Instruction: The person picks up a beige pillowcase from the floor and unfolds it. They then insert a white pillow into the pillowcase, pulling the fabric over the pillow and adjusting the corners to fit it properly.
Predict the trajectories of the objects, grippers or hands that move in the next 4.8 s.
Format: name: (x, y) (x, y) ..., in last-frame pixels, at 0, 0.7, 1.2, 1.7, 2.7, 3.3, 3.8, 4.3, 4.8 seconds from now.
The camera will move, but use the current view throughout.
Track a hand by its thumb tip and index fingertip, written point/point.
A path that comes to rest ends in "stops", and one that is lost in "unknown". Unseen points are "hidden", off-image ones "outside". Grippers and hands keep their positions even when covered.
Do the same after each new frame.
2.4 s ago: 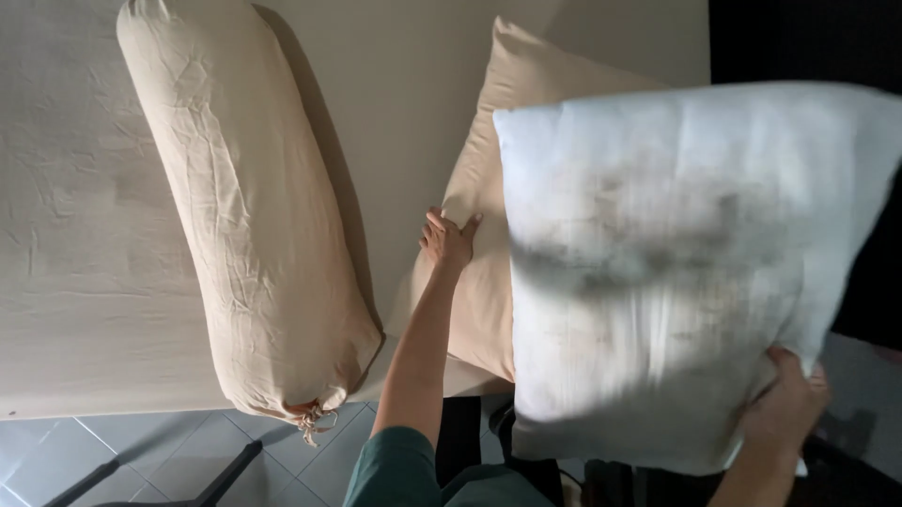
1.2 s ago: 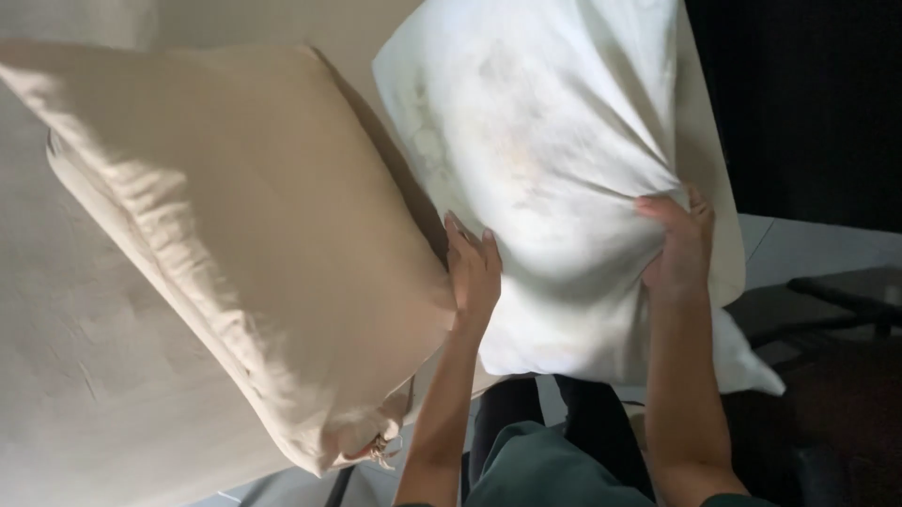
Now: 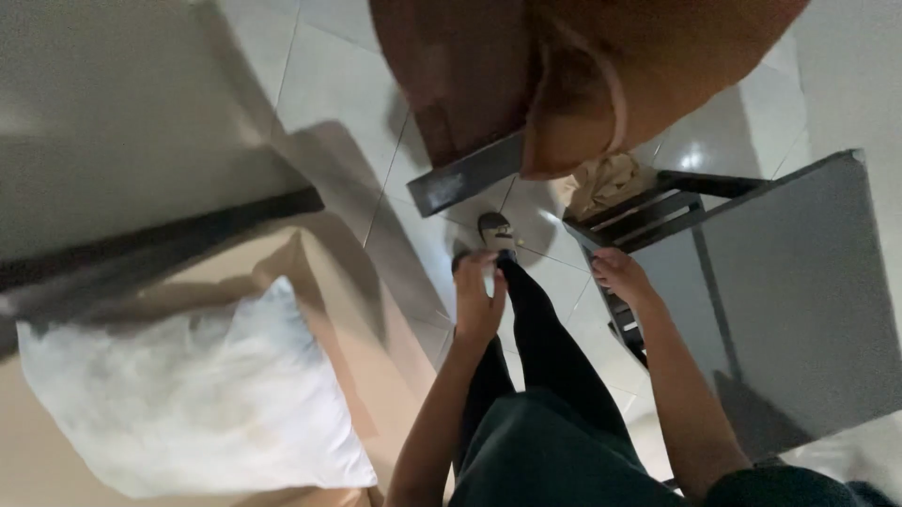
beige pillowcase: (606, 186) (606, 186) (606, 186) (595, 179) (552, 191) (582, 255) (484, 398) outside outside
left hand: (494, 274)/(483, 255) (591, 194)/(597, 188) (580, 183)/(583, 179) (553, 180)/(554, 184) (498, 219)/(495, 213) (499, 282)/(468, 271) (495, 506)/outside outside outside
right hand: (595, 260)/(592, 251) (568, 196)/(571, 193) (551, 178)/(558, 180) (540, 182)/(547, 173) (495, 174)/(499, 169) (644, 300)/(640, 282) (505, 438)/(440, 384) outside outside

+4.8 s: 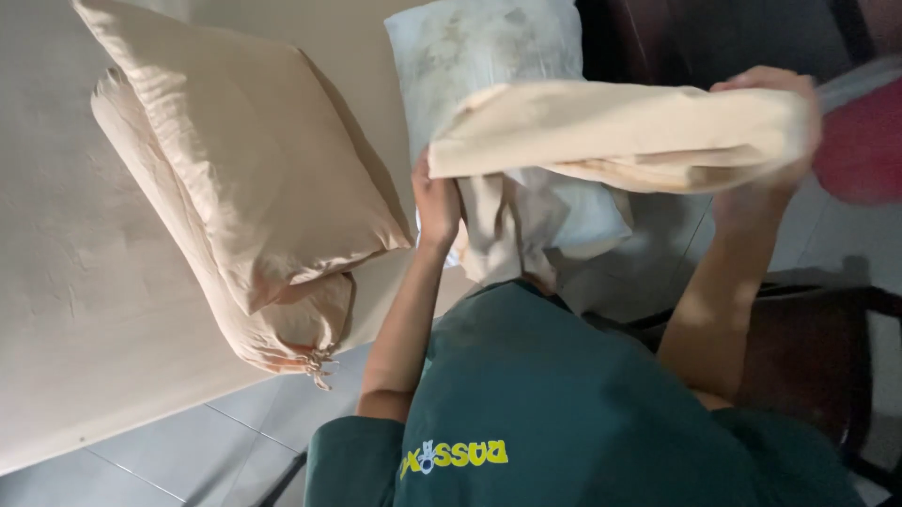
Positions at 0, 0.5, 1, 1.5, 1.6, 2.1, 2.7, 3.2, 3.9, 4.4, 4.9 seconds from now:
beige pillowcase: (592, 141) (640, 146) (727, 157) (622, 309) (603, 330) (607, 330) (559, 340) (602, 301) (573, 239) (594, 238) (573, 280)
left hand: (463, 168)/(477, 159) (580, 187)/(534, 146) (584, 165)/(523, 124) (449, 182)/(464, 191) (458, 194)/(456, 198) (518, 251)/(516, 234) (465, 217)/(427, 175) (525, 215)/(533, 211) (480, 181)/(519, 168) (508, 211)/(468, 186) (506, 182)/(529, 187)
right hand: (701, 156)/(741, 102) (604, 116)/(596, 129) (629, 124)/(617, 116) (597, 201)/(607, 181) (607, 196)/(611, 199) (689, 154)/(652, 160) (649, 190)/(629, 199) (654, 154)/(651, 152) (557, 245)/(558, 203) (654, 147)/(641, 181) (569, 214)/(578, 189)

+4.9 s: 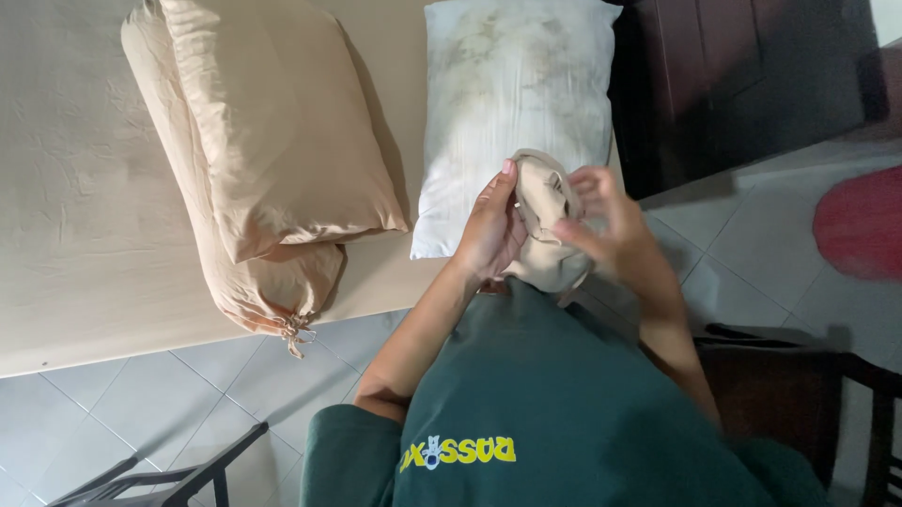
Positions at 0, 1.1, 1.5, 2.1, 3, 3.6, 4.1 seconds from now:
beige pillowcase: (547, 223) (544, 227) (588, 208) (530, 236) (541, 218) (625, 164) (650, 183)
left hand: (510, 165)/(532, 174) (530, 186)/(527, 218) (554, 240)/(530, 209) (507, 194)/(529, 190) (574, 207)/(547, 165) (466, 187)/(470, 187) (505, 222)/(498, 237)
right hand: (564, 203)/(578, 182) (571, 213)/(595, 176) (625, 191)/(626, 216) (557, 237)/(578, 205) (552, 223)/(561, 195) (811, 135)/(796, 112) (760, 159)/(814, 114)

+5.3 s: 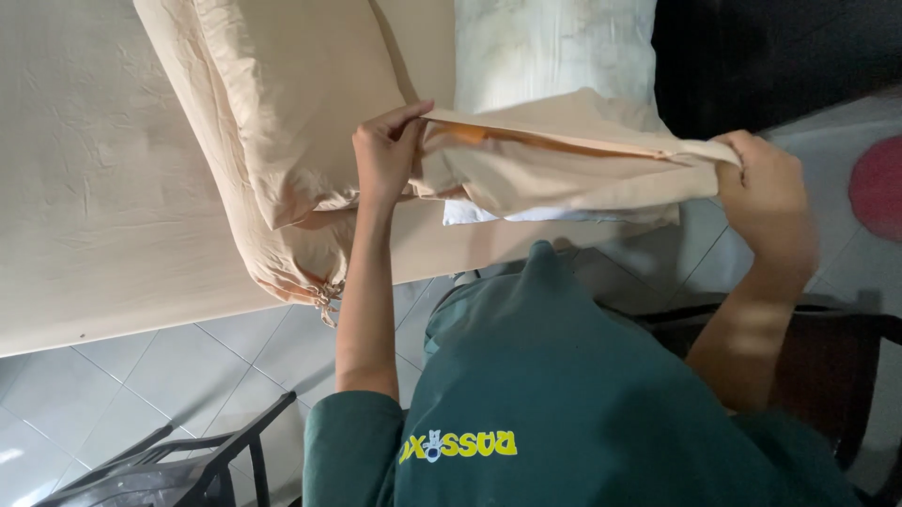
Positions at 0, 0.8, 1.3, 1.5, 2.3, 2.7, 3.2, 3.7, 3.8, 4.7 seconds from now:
white stained pillow: (555, 59) (555, 59) (555, 59) (555, 59) (555, 59) (574, 34) (627, 64) (613, 49) (613, 49) (607, 93)
beige pillowcase: (564, 158) (556, 174) (550, 178) (587, 205) outside outside outside outside outside outside
left hand: (422, 118)/(426, 98) (434, 127)/(443, 122) (423, 150)/(439, 149) (476, 222)/(468, 209) (354, 22)/(378, 32) (509, 129)/(478, 141) (564, 176)/(556, 180) (486, 104)/(480, 93) (482, 90)/(479, 90) (478, 48)/(475, 60)
right hand: (720, 159)/(719, 142) (716, 195)/(719, 188) (642, 255)/(646, 231) (733, 255)/(742, 261) outside (618, 57)/(651, 68) (716, 81)/(720, 97) (577, 59)/(604, 20) (556, 62)/(586, 22) (618, 3)/outside

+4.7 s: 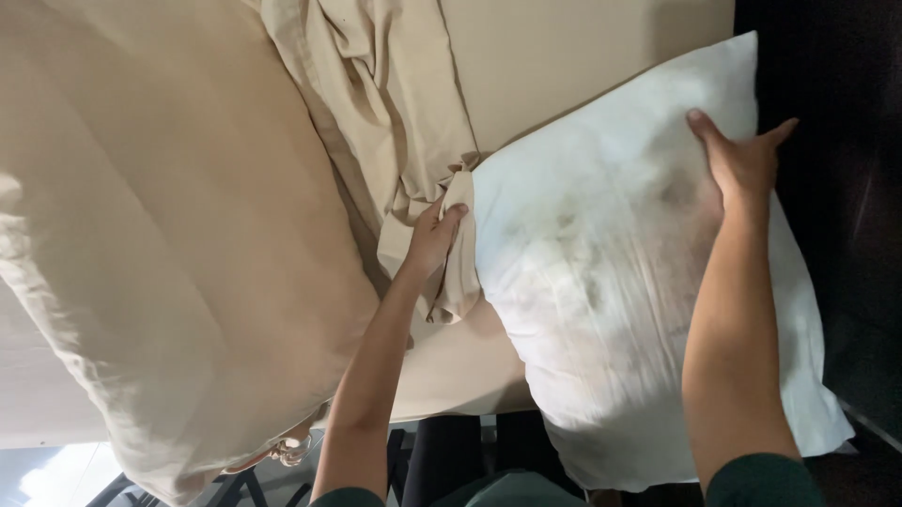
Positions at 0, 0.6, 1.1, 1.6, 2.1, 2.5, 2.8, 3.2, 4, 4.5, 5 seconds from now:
white stained pillow: (648, 282) (609, 340) (615, 336) (614, 349) (627, 347) (631, 349) (634, 324) (627, 277) (611, 259) (617, 263) (619, 275)
beige pillowcase: (395, 127) (360, 91) (370, 80) (377, 93) (470, 110) (537, 128) (520, 129) (457, 104) (414, 119) (379, 140) (383, 157)
left hand: (462, 209)/(461, 202) (442, 124)/(454, 126) (488, 131)/(492, 131) (366, 76)/(385, 88) (578, 193)/(605, 190) (528, 205)/(544, 203) (417, 186)/(407, 174) (432, 194)/(431, 181) (408, 189)/(419, 185) (496, 242)/(480, 247) (474, 277)/(446, 259)
right hand: (696, 131)/(789, 122) (729, 351)/(716, 330) (622, 262)/(660, 280) (653, 314)/(673, 328) (612, 235)/(679, 165) (669, 193)/(668, 191) (711, 169)/(718, 166) (480, 266)/(501, 207) (563, 246)/(578, 249) (510, 243)/(504, 219) (614, 309)/(668, 270)

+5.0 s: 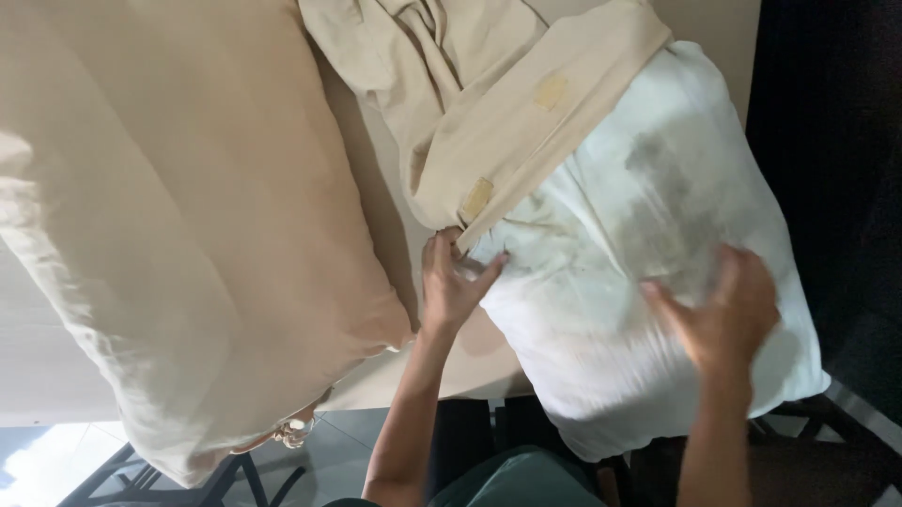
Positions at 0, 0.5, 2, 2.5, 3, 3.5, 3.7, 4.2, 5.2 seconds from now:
white stained pillow: (648, 253) (582, 297) (530, 265) (530, 265) (530, 265) (520, 301) (508, 304) stops
beige pillowcase: (486, 99) (509, 100) (507, 74) (518, 69) (522, 82) (556, 128) (557, 151) (580, 133) (572, 156)
left hand: (497, 254)/(469, 235) (458, 187)/(472, 159) (582, 170)/(581, 170) (600, 166)/(599, 175) (614, 186)/(607, 152) (604, 239)/(586, 219) (548, 223)/(537, 212) (486, 242)/(496, 196) (458, 183)/(457, 206)
right hand: (636, 289)/(692, 251) (666, 356)/(642, 376) (630, 170)/(656, 134) (628, 165)/(637, 138) (639, 204)/(640, 214) (675, 234)/(683, 238) (649, 285)/(659, 290) (578, 229)/(593, 200) (517, 290)/(519, 287)

